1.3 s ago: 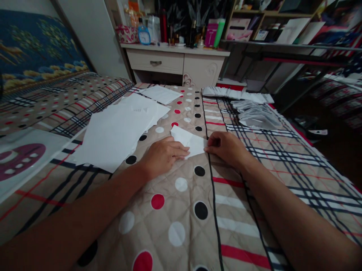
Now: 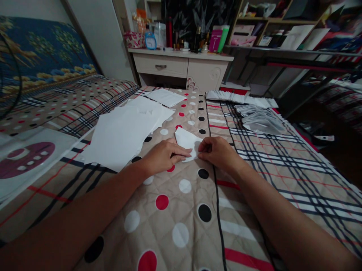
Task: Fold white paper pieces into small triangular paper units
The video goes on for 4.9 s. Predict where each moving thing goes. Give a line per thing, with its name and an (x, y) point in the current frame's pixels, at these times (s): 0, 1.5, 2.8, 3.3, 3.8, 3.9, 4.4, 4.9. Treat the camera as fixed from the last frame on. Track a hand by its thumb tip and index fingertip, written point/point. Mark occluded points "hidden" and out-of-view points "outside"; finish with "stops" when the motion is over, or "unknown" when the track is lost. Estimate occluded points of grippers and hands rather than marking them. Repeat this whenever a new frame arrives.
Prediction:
folded white paper: (188, 143) (195, 145) (189, 151) (191, 152) (192, 153) (191, 153) (191, 156) (193, 157)
left hand: (185, 158)/(192, 155) (181, 138)/(183, 132) (181, 153)/(177, 143) (186, 150)/(187, 138) (189, 150)/(190, 140) (189, 152)/(190, 142) (186, 149)/(191, 151) (182, 153)/(189, 155)
right hand: (200, 156)/(199, 153) (168, 185)/(181, 155) (200, 153)/(206, 133) (200, 150)/(201, 141) (199, 150)/(196, 142) (199, 150)/(196, 144) (201, 150)/(195, 150) (206, 151)/(194, 153)

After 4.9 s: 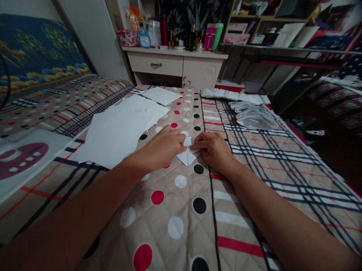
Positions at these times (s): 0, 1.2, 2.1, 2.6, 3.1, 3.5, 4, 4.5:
folded white paper: (188, 153) (186, 142) (191, 143) (189, 136) (189, 138) (188, 135) (188, 136) (192, 141)
left hand: (178, 150)/(184, 152) (185, 161)/(185, 165) (184, 146)/(181, 129) (194, 137)/(187, 125) (192, 136)/(183, 124) (189, 130)/(181, 122) (186, 129)/(182, 124) (181, 132)/(175, 122)
right hand: (201, 147)/(189, 149) (196, 146)/(190, 146) (197, 144)/(207, 124) (196, 139)/(207, 125) (193, 140)/(195, 137) (194, 140)/(197, 140) (197, 139)/(201, 142) (198, 139)/(201, 136)

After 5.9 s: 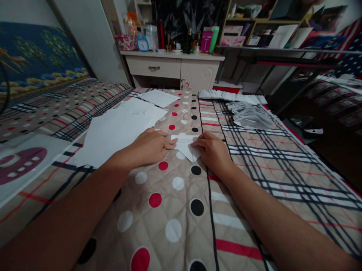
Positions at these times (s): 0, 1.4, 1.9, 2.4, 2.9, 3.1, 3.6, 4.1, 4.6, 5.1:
folded white paper: (186, 145) (183, 140) (183, 140) (184, 139) (185, 138) (179, 140) (191, 132) (192, 132) (187, 136) (189, 155)
left hand: (163, 149)/(179, 149) (173, 128)/(171, 132) (191, 140)/(184, 132) (177, 128)/(175, 131) (169, 122)/(169, 130) (166, 121)/(166, 129) (178, 136)/(180, 127) (181, 135)/(184, 136) (184, 132)/(178, 126) (183, 152)/(182, 144)
right hand: (199, 146)/(192, 144) (200, 138)/(202, 137) (189, 143)/(191, 145) (194, 142)/(195, 142) (197, 140)/(199, 140) (195, 143)/(195, 148) (204, 137)/(205, 140) (206, 133)/(201, 138) (197, 140)/(202, 127) (197, 154)/(196, 146)

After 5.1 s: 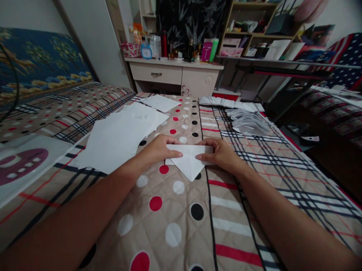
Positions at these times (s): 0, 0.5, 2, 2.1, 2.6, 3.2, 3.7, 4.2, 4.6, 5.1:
folded white paper: (189, 159) (189, 162) (188, 165) (188, 165) (188, 167) (190, 160) (194, 148) (194, 150) (199, 162) (201, 151)
left hand: (183, 156)/(182, 148) (178, 155)/(179, 153) (172, 155)/(178, 159) (172, 156)/(177, 160) (176, 165)/(175, 165) (182, 157)/(175, 153) (186, 145)/(189, 143) (193, 144)/(190, 144) (201, 149)/(204, 161) (199, 150)/(195, 147)
right hand: (197, 158)/(196, 150) (197, 157)/(197, 156) (204, 158)/(196, 160) (205, 159)/(197, 162) (202, 165)/(199, 167) (197, 157)/(201, 154) (198, 149)/(204, 151) (200, 145)/(203, 146) (206, 143)/(205, 145) (208, 137)/(198, 137)

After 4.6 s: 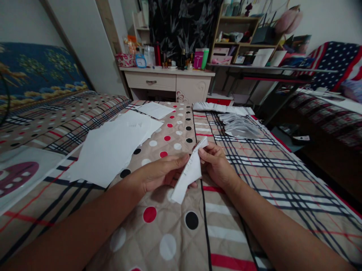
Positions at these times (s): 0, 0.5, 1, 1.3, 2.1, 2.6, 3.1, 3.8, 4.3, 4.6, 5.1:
folded white paper: (191, 169) (193, 158) (182, 147) (182, 149) (183, 163) (182, 166) (183, 163) (183, 166) (178, 160) (178, 158) (174, 155)
left hand: (192, 156)/(197, 167) (191, 157)/(187, 154) (183, 150)/(176, 146) (187, 157)/(181, 152) (185, 157)/(185, 155) (185, 156)/(181, 158) (184, 157)/(179, 153) (183, 158)/(183, 159) (174, 148)/(171, 152) (169, 144)/(166, 149) (163, 138)/(158, 144)
right hand: (197, 150)/(197, 152) (199, 144)/(191, 144) (193, 149)/(191, 147) (190, 152)/(189, 154) (188, 156)/(191, 163) (187, 159)/(189, 166) (191, 157)/(191, 162) (187, 159)/(188, 164) (194, 153)/(199, 162) (195, 151)/(202, 163) (191, 156)/(189, 161)

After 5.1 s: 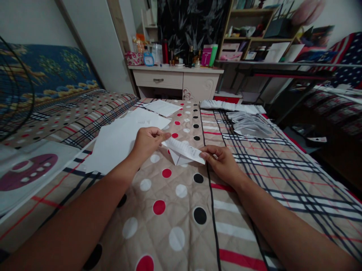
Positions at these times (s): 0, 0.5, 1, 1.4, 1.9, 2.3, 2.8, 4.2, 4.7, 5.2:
folded white paper: (183, 151) (180, 139) (182, 152) (185, 155) (198, 155) (201, 155) (197, 154) (194, 155) (194, 157) (196, 159)
left hand: (172, 134)/(167, 140) (163, 121)/(165, 131) (182, 134)/(183, 140) (185, 138)/(185, 144) (186, 152)/(201, 133) (192, 154)/(196, 155) (188, 162)/(190, 160) (189, 150)/(190, 141) (188, 147)/(188, 149) (193, 154)/(195, 155)
right hand: (200, 153)/(198, 158) (196, 151)/(196, 158) (190, 156)/(190, 166) (188, 157)/(188, 161) (197, 154)/(199, 156) (203, 150)/(202, 153) (204, 151)/(206, 155) (199, 149)/(201, 151) (198, 149)/(205, 160) (196, 152)/(202, 162)

